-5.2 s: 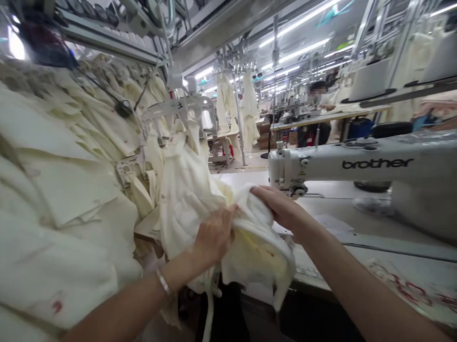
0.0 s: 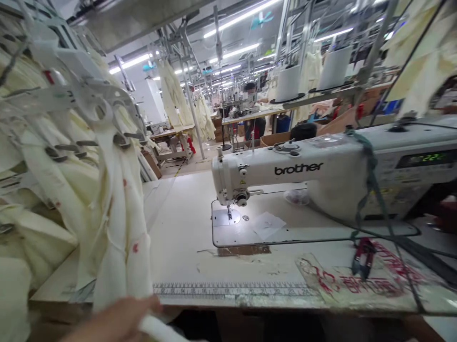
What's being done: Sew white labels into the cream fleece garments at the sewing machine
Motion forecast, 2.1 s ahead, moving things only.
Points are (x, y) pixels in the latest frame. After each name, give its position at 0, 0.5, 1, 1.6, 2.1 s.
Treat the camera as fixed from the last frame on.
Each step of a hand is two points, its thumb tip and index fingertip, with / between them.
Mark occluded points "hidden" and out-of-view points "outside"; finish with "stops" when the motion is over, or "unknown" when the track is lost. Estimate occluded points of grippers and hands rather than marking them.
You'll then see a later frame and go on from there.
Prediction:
cream fleece garment with pink print: hidden (195, 266) (197, 237) (194, 250) (202, 243)

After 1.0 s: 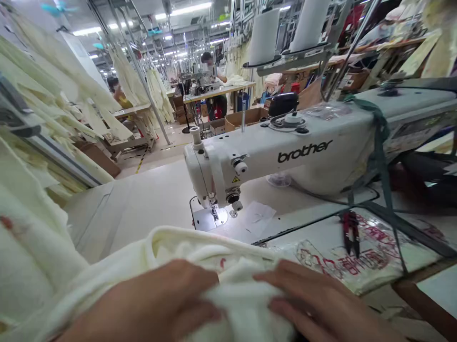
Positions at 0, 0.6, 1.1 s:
cream fleece garment with pink print: (179, 276) (177, 288) (188, 282)
left hand: (219, 309)/(218, 307) (250, 263)/(245, 249) (248, 250)/(242, 256)
right hand: (271, 302)/(253, 291) (264, 249)/(262, 250) (262, 251)/(261, 251)

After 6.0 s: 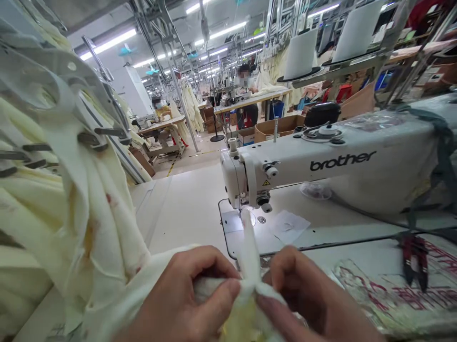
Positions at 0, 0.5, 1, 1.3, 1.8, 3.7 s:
cream fleece garment with pink print: (175, 285) (164, 312) outside (166, 323) (171, 318) (213, 258)

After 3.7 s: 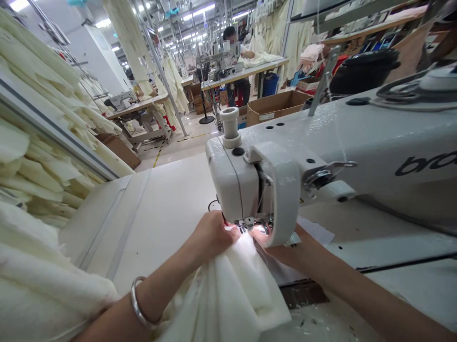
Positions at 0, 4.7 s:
cream fleece garment with pink print: (200, 299) (175, 202)

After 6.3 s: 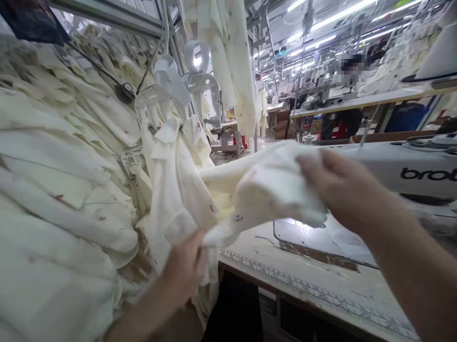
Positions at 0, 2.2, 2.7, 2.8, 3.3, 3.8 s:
cream fleece garment with pink print: (221, 195) hidden (235, 224) (237, 206) (250, 219) (251, 220)

